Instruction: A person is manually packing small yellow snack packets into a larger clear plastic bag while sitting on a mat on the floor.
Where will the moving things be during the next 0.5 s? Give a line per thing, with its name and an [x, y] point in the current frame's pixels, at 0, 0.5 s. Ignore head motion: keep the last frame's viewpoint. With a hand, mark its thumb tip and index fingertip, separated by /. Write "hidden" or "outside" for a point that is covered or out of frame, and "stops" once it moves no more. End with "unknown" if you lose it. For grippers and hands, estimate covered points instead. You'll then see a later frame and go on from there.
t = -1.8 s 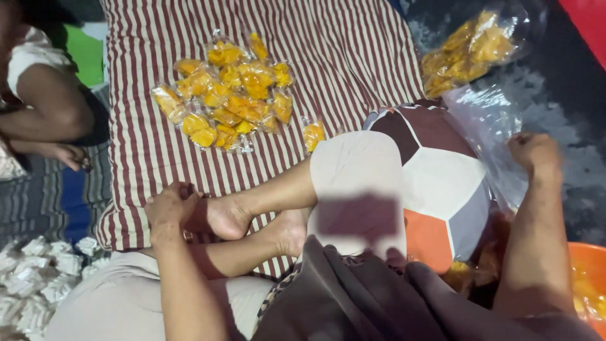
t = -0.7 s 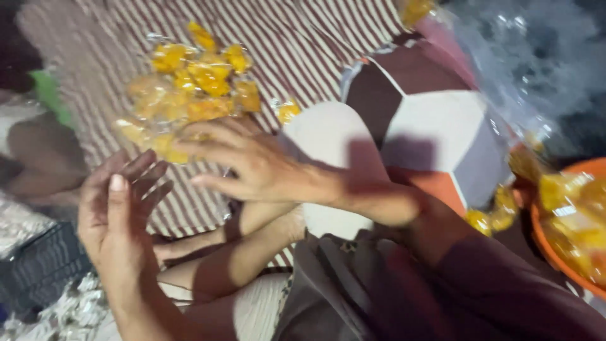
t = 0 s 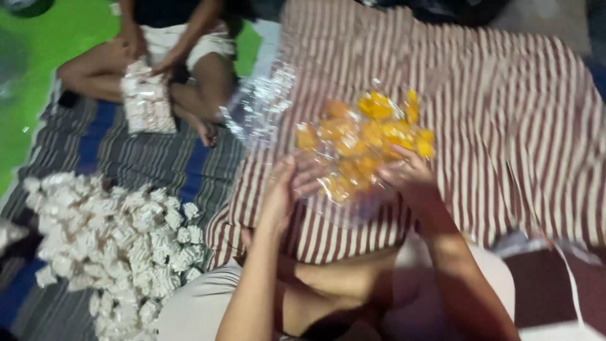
right hand: [390, 177]/[397, 149] [434, 171]/[432, 154]

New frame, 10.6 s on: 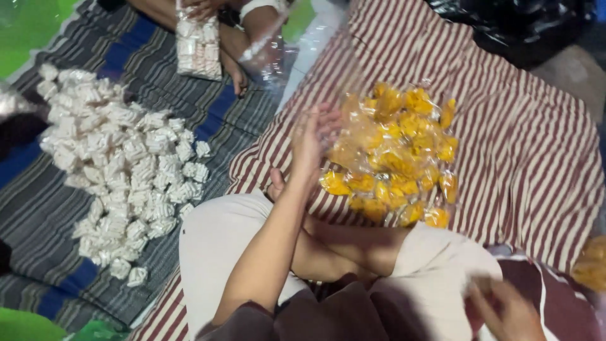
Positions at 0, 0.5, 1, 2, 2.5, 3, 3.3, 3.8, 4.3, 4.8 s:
large clear plastic bag: [327, 95] [331, 93] [326, 87] [333, 83] [347, 99] [370, 68] [359, 72] [367, 61] [377, 79] [399, 134]
left hand: [316, 112]/[329, 105] [318, 114]/[329, 108] [316, 105]/[327, 102] [324, 99]/[321, 98] [319, 104]/[321, 105] [337, 107]/[335, 103] [348, 122]/[340, 113] [349, 117]/[339, 117] [351, 148]/[349, 123] [340, 182]/[362, 161]

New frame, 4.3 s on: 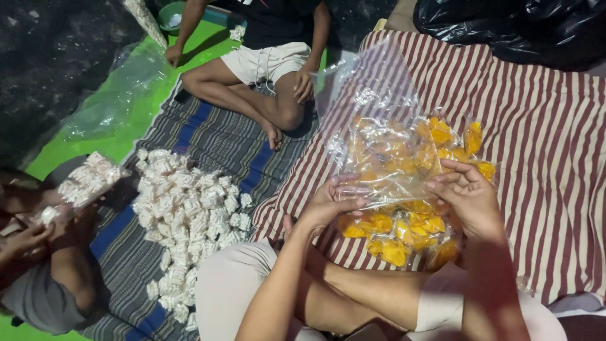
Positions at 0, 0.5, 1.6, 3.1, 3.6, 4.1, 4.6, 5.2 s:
large clear plastic bag: [379, 128] [419, 180] [427, 166] [392, 180] [388, 173] [352, 136] [371, 169] [353, 176]
left hand: [361, 205]/[359, 177] [358, 241]/[379, 215] [330, 179]/[325, 175] [313, 167]/[304, 148] [278, 159]/[289, 143] [328, 175]/[328, 154] [352, 183]/[343, 171] [338, 176]/[336, 174]
right hand: [436, 186]/[443, 163] [471, 167]/[483, 152] [495, 167]/[529, 154] [463, 181]/[464, 175] [497, 164]/[491, 165] [416, 179]/[412, 182] [357, 203]/[363, 178] [336, 221]/[333, 200]

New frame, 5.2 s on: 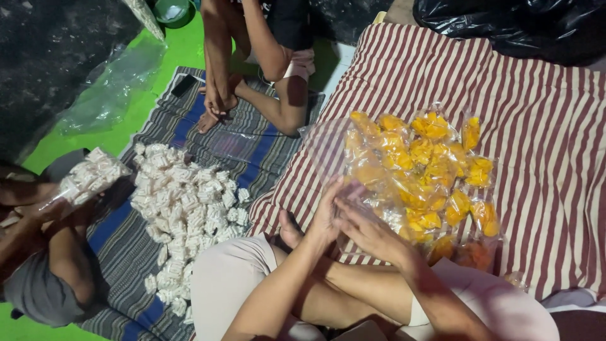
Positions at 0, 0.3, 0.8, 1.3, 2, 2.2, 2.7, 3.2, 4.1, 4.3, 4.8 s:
large clear plastic bag: [355, 175] [342, 171] [341, 176] [341, 179] [334, 177] [333, 177] [327, 178] [329, 178] [390, 203] [390, 211] [373, 209]
yellow snack packet: [423, 220] [423, 220] [423, 220] [424, 208] [418, 214] [428, 212] [376, 198] [364, 198] [365, 194] [349, 201] [343, 202]
left hand: [340, 176]/[338, 174] [324, 170]/[326, 171] [315, 168]/[322, 170] [312, 169]/[317, 170] [302, 170]/[309, 169] [302, 173]/[309, 167] [308, 170]/[314, 173] [325, 178]/[326, 177] [309, 176]/[327, 167] [320, 173]/[328, 168] [334, 184]/[338, 183]
right hand: [338, 221]/[335, 200] [367, 242]/[354, 227] [423, 197]/[431, 177] [401, 221]/[407, 196] [422, 216]/[423, 199] [443, 218]/[441, 191] [372, 223]/[373, 197] [358, 219]/[364, 199] [363, 214]/[365, 194] [354, 219]/[357, 202] [344, 220]/[346, 195]

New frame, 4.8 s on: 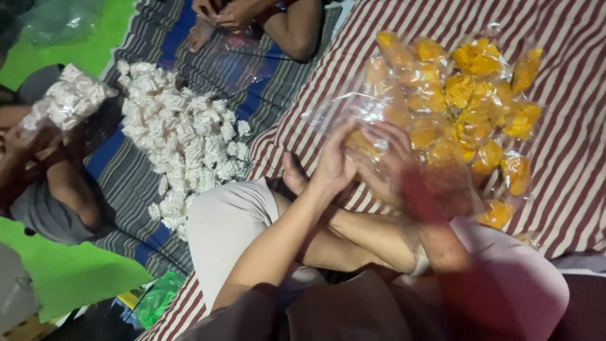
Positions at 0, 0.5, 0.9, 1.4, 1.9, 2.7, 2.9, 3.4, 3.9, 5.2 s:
large clear plastic bag: [393, 152] [397, 156] [402, 147] [364, 109] [347, 99] [400, 152] [404, 165] [427, 174] [409, 183] [381, 128]
yellow snack packet: [362, 144] [349, 137] [344, 130] [299, 117] [287, 114] [334, 134] [339, 142] [350, 149] [348, 146] [334, 131]
yellow snack packet: [476, 123] [476, 123] [476, 123] [476, 123] [486, 136] [399, 132] [366, 133] [370, 133] [370, 142] [335, 120]
yellow snack packet: [522, 119] [522, 119] [522, 119] [522, 119] [522, 119] [522, 119] [522, 119] [522, 119] [522, 119] [564, 153]
left hand: [350, 118]/[355, 118] [342, 121]/[357, 127] [353, 124]/[364, 125] [286, 103]/[307, 87] [266, 102]/[288, 82] [324, 122]/[340, 120] [335, 126]/[356, 124] [345, 135]/[359, 134] [335, 135]/[349, 136] [324, 111]/[323, 106]
right hand: [357, 162]/[363, 133] [371, 162]/[367, 152] [374, 161]/[369, 149] [436, 181]/[419, 169] [488, 147]/[494, 132] [450, 168]/[424, 148] [399, 163]/[391, 150] [402, 162]/[394, 147] [408, 173]/[399, 156] [577, 176]/[600, 166]

